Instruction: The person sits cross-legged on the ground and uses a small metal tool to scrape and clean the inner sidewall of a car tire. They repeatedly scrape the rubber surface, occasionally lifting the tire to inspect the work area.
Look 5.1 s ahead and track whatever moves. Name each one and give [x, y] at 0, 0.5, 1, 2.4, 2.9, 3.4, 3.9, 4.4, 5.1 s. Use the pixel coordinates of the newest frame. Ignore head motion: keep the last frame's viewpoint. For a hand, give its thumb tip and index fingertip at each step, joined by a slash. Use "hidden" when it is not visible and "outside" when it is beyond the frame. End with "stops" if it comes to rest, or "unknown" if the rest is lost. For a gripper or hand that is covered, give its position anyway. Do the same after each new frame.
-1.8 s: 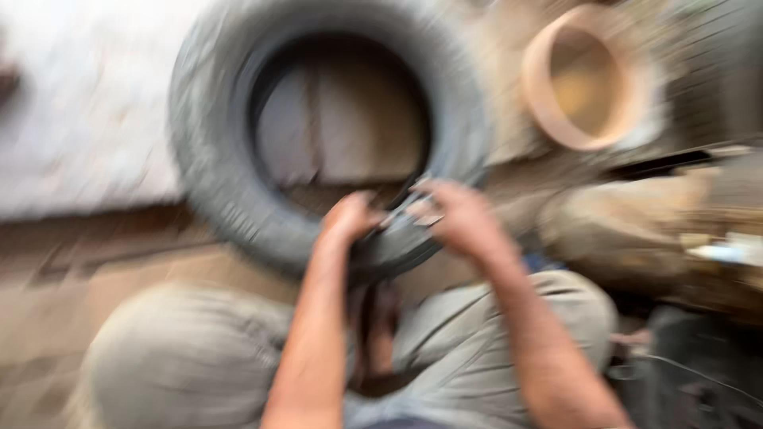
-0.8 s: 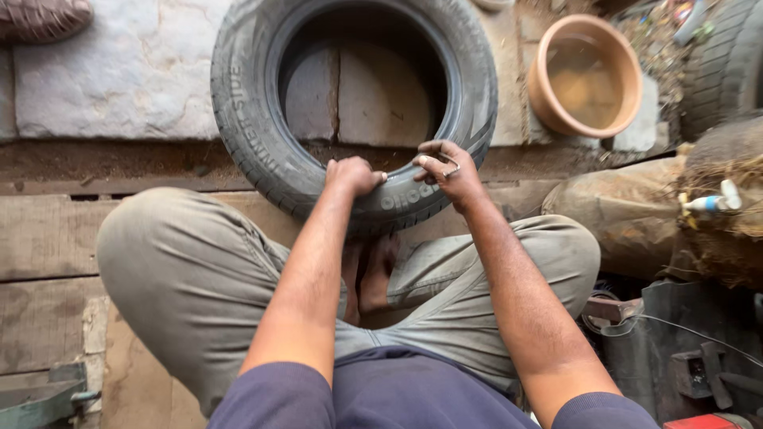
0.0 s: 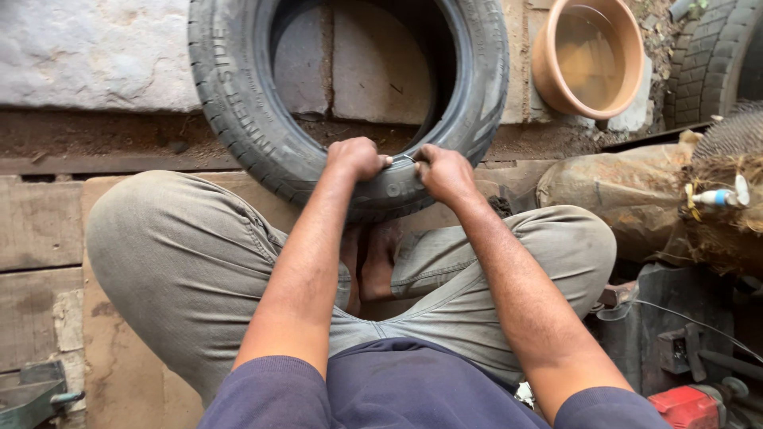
grey Apollo car tire: [349, 72] [345, 74] [352, 77] [349, 78] [349, 79] [353, 76] [353, 82] [349, 84] [350, 88]
small metal scraping tool: [411, 161] [415, 160] [416, 162] [410, 164] [407, 165] [412, 167] [420, 173] [414, 172] [412, 171]
left hand: [392, 160]/[370, 161] [386, 141]/[368, 156] [385, 143]/[368, 159] [384, 142]/[368, 158] [386, 144]/[369, 160] [388, 148]/[370, 158] [385, 163]/[366, 162] stops
right hand: [419, 162]/[417, 157] [416, 159]/[414, 156] [412, 159]/[410, 157] [409, 161]/[406, 158] [408, 163]/[404, 161] [415, 166]/[407, 161] [422, 177]/[423, 170] [416, 177]/[417, 168] [411, 177]/[409, 169]

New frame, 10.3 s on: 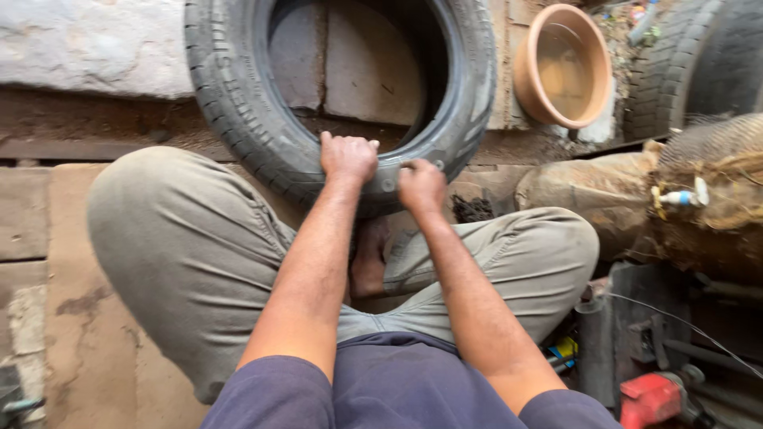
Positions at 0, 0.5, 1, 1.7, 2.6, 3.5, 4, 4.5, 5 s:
grey Apollo car tire: [341, 76] [347, 76] [341, 76] [343, 78] [354, 67] [357, 77] [346, 67] stops
small metal scraping tool: hidden hidden hidden hidden hidden hidden [444, 148] [417, 170] [394, 178]
right hand: [404, 169]/[403, 164] [406, 169]/[403, 165] [397, 168]/[397, 165] [395, 175]/[394, 170] [414, 177]/[407, 172] [461, 98]/[463, 96] [435, 129]/[426, 147] [404, 158]/[408, 161] [388, 168]/[393, 164]

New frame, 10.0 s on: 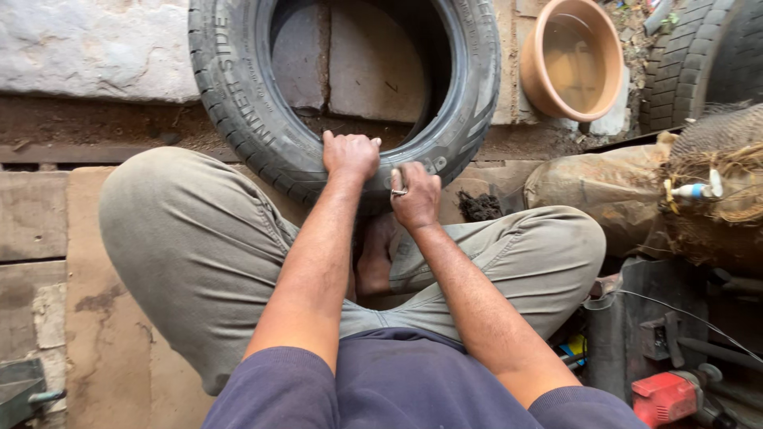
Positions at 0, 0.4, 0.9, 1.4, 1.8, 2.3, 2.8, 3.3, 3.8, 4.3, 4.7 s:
small metal scraping tool: [398, 189] [410, 182] [404, 183] [405, 184] [401, 187] [404, 187] [408, 184] [407, 183] [415, 180] [415, 178] [405, 184]
right hand: [393, 172]/[399, 171] [405, 165]/[409, 168] [398, 168]/[402, 169] [399, 167]/[402, 170] [395, 172]/[398, 173] [397, 171]/[400, 174] [403, 171]/[405, 176] [400, 169]/[403, 171] [407, 167]/[409, 170] [409, 166]/[409, 167] [401, 168]/[405, 170]

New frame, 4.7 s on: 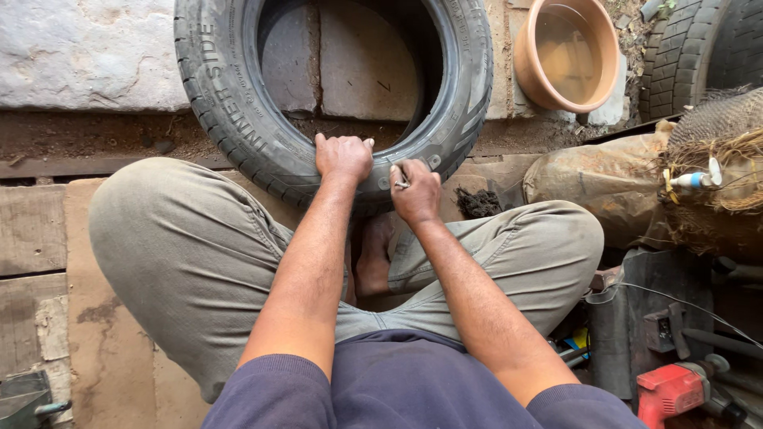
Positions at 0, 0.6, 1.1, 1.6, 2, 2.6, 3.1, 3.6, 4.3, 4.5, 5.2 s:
small metal scraping tool: [401, 182] [410, 176] [399, 182] [397, 184] [404, 181] [402, 181] [400, 183] [402, 181] [409, 176] [413, 173] [404, 178]

